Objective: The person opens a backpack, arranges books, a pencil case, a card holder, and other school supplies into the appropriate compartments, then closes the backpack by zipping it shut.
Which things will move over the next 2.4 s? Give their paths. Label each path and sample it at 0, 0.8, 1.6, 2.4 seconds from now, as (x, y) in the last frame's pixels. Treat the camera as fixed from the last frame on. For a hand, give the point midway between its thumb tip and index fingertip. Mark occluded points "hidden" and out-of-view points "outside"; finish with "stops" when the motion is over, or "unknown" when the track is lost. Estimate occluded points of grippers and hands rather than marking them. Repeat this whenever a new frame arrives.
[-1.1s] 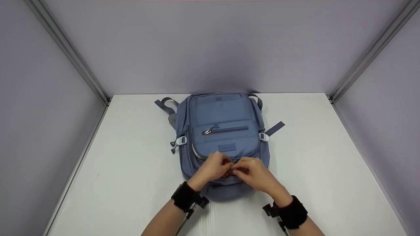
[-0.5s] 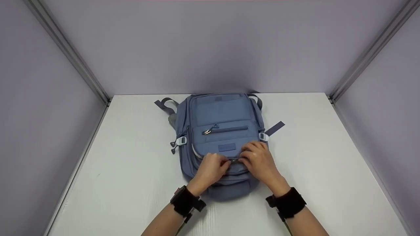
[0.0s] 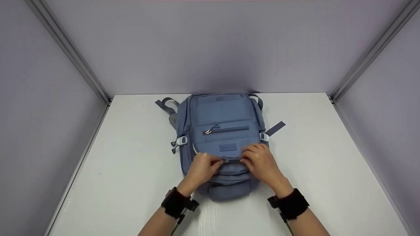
left hand: (222, 162) (195, 159) (185, 146) unknown

